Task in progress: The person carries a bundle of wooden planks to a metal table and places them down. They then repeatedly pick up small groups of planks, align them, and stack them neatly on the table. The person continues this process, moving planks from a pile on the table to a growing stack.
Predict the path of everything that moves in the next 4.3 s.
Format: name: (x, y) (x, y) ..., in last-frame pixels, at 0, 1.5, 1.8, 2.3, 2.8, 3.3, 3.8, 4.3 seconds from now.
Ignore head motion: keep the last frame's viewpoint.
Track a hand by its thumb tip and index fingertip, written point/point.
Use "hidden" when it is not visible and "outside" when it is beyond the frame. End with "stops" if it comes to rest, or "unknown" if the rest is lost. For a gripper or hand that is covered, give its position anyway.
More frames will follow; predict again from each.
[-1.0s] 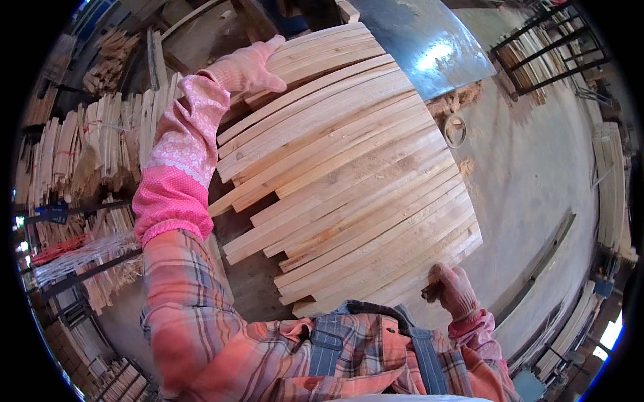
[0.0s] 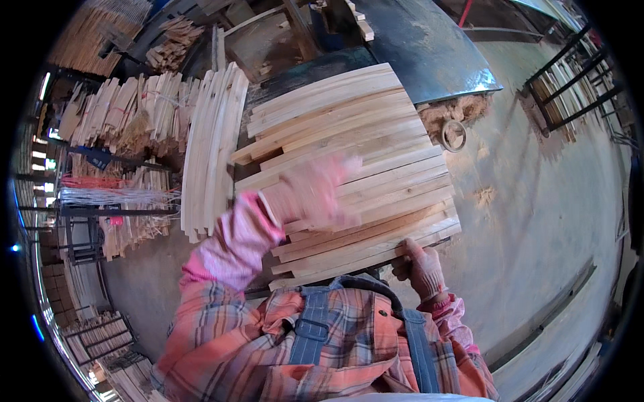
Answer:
bundle of wooden planks: (212, 146) (212, 146) (212, 146) (214, 129) (314, 58) (337, 73) (338, 79) (331, 81)
wide stack of wooden planks: (347, 173) (348, 189) (348, 189) (348, 189) (348, 189) (348, 189) (348, 189) (357, 178)
left hand: (350, 217)/(357, 157) (276, 132)/(261, 109) (197, 143)/(191, 151) (193, 125)/(195, 128) (306, 38)/(306, 43) (327, 66)/(324, 65) (333, 62)/(324, 62) (323, 63)/(315, 63)
right hand: (407, 241)/(403, 254) (369, 186)/(364, 176) (222, 136)/(229, 139) (233, 141)/(230, 136) (316, 99)/(329, 88) (323, 105)/(328, 86) (321, 256)/(312, 252) (380, 263)/(373, 265)

